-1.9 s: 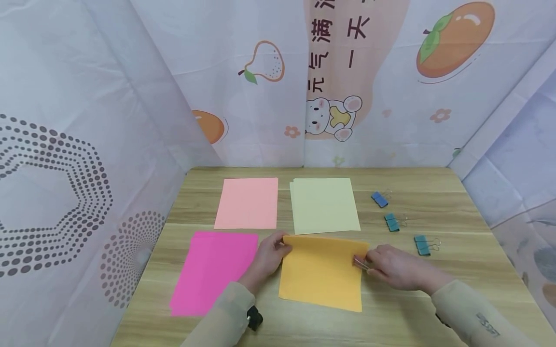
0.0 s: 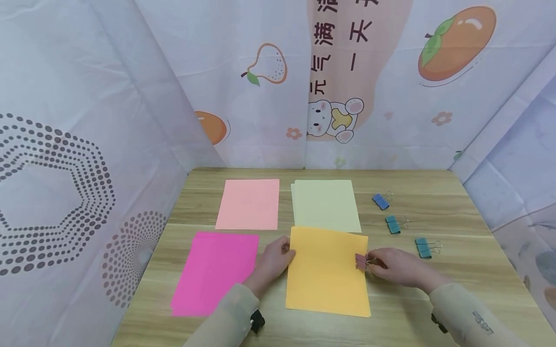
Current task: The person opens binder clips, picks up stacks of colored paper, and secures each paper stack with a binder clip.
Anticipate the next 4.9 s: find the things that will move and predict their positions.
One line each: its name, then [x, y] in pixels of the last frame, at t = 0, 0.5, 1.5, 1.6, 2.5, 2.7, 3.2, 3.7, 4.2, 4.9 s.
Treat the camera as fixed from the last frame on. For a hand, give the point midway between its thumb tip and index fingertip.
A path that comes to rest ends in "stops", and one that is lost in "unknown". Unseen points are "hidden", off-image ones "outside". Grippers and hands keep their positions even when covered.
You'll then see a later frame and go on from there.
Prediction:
left hand: [291, 254] [292, 255] [290, 262] [290, 262] [288, 264] [288, 264] [289, 264] [289, 264] [290, 253] [293, 242]
right hand: [367, 268] [366, 269] [365, 272] [365, 271] [365, 269] [365, 269] [365, 269] [365, 268] [368, 263] [378, 254]

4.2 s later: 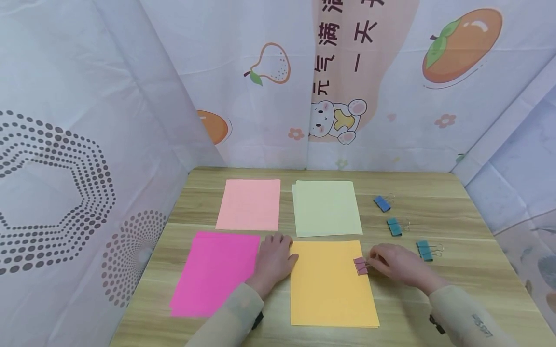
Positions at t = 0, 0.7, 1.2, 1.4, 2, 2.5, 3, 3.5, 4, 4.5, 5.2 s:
left hand: [291, 254] [294, 243] [299, 244] stops
right hand: [369, 265] [380, 256] [385, 253] [386, 254] [391, 249] [397, 239] [398, 230] [401, 216] [401, 204] [396, 198] [390, 199]

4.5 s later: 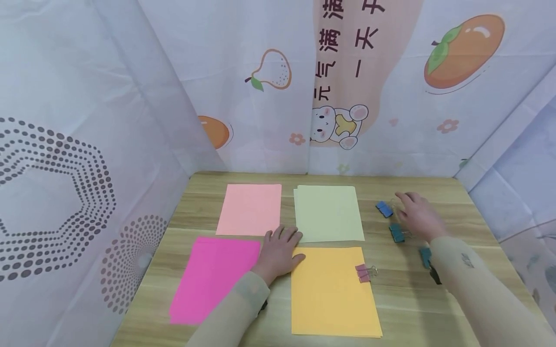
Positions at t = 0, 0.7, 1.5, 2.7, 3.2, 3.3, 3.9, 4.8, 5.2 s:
right hand: [398, 203] [392, 205] [389, 209] [389, 216] [390, 217] stops

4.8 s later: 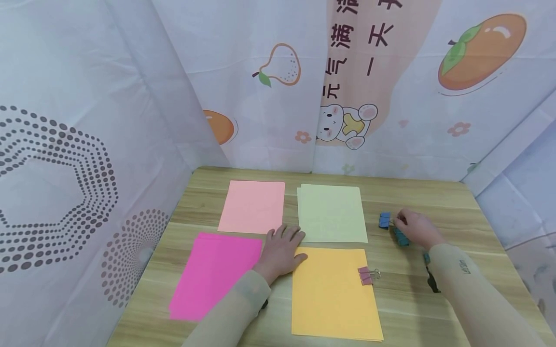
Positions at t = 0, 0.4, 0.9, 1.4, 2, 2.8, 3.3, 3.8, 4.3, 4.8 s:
right hand: [397, 224] [397, 224] [397, 224] [397, 224] [397, 225] [394, 225] [394, 227] [389, 230] stops

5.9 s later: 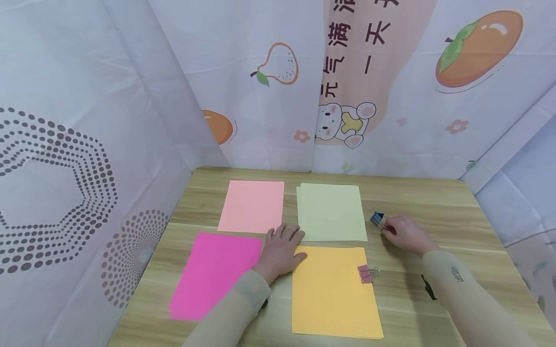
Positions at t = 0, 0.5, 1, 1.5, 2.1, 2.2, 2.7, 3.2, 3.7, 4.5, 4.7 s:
right hand: [386, 235] [386, 236] [387, 237] [388, 236] [389, 228] [389, 228] [391, 224] [389, 223] [385, 225] stops

